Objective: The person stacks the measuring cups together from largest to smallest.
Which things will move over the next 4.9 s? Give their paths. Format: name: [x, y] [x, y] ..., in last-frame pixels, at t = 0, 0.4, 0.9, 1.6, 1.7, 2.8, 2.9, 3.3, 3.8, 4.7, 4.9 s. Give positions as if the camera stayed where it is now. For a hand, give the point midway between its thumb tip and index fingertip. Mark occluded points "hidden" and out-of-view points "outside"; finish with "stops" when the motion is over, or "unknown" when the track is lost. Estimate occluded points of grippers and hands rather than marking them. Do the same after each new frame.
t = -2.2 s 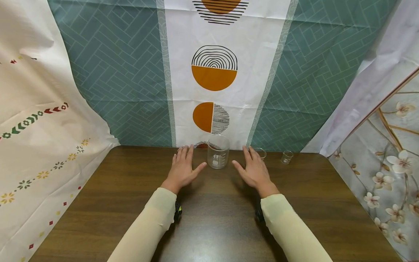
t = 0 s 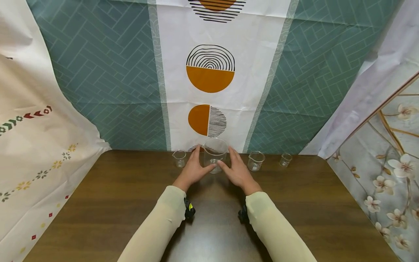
large clear glass beaker: [215, 156] [215, 156] [215, 156] [215, 156] [215, 155] [215, 158] [215, 159] [214, 160] [212, 165] [210, 172] [209, 174]
left hand: [205, 154] [207, 153] [210, 153] [212, 152] [211, 151] [212, 152] [212, 153] [211, 155] [209, 159] [207, 167] [206, 169]
right hand: [222, 153] [221, 152] [220, 150] [219, 150] [218, 150] [216, 151] [216, 152] [216, 154] [213, 159] [211, 167] [211, 168]

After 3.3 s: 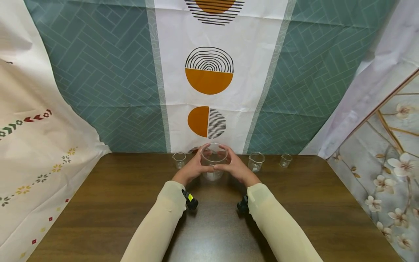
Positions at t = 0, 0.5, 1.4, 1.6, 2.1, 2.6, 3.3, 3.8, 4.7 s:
large clear glass beaker: [214, 162] [212, 167] [210, 174] [209, 175] [209, 179] [208, 186] [207, 196] [206, 200] [205, 200]
left hand: [211, 156] [209, 161] [207, 169] [206, 170] [206, 173] [206, 181] [205, 190] [205, 194] [205, 196]
right hand: [215, 155] [213, 160] [211, 168] [211, 170] [210, 173] [210, 180] [210, 188] [209, 193] [208, 195]

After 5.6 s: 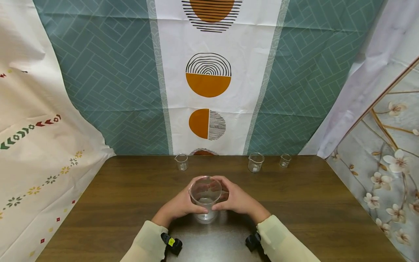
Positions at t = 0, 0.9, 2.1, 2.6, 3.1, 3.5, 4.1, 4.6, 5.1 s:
right hand: [209, 193] [216, 185] [234, 161] [238, 158] [241, 156] [243, 155] [246, 156] stops

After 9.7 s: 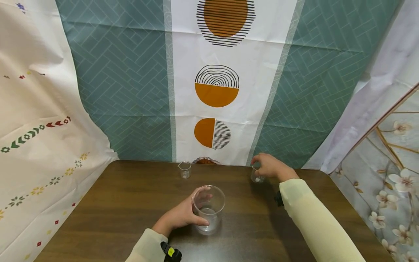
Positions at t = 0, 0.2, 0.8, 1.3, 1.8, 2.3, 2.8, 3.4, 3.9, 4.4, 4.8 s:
medium clear glass beaker: [257, 172] [256, 172] [255, 173] [254, 173] [253, 173] [250, 173] [249, 173] [247, 174] [246, 174] [242, 176] [242, 178]
right hand: [252, 169] [251, 169] [250, 170] [248, 170] [247, 170] [245, 170] [243, 170] [242, 170] [240, 171] [237, 174] [236, 175]

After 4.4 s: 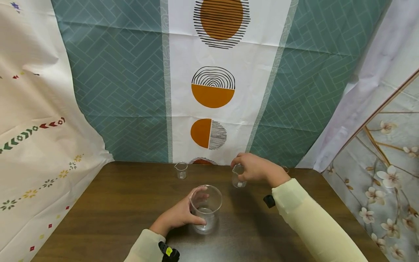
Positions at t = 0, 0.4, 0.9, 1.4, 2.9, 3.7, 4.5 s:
medium clear glass beaker: [239, 175] [239, 177] [237, 179] [236, 181] [232, 194] [231, 202] [229, 200]
right hand: [234, 173] [233, 175] [231, 177] [230, 179] [226, 192] [225, 199] [222, 198]

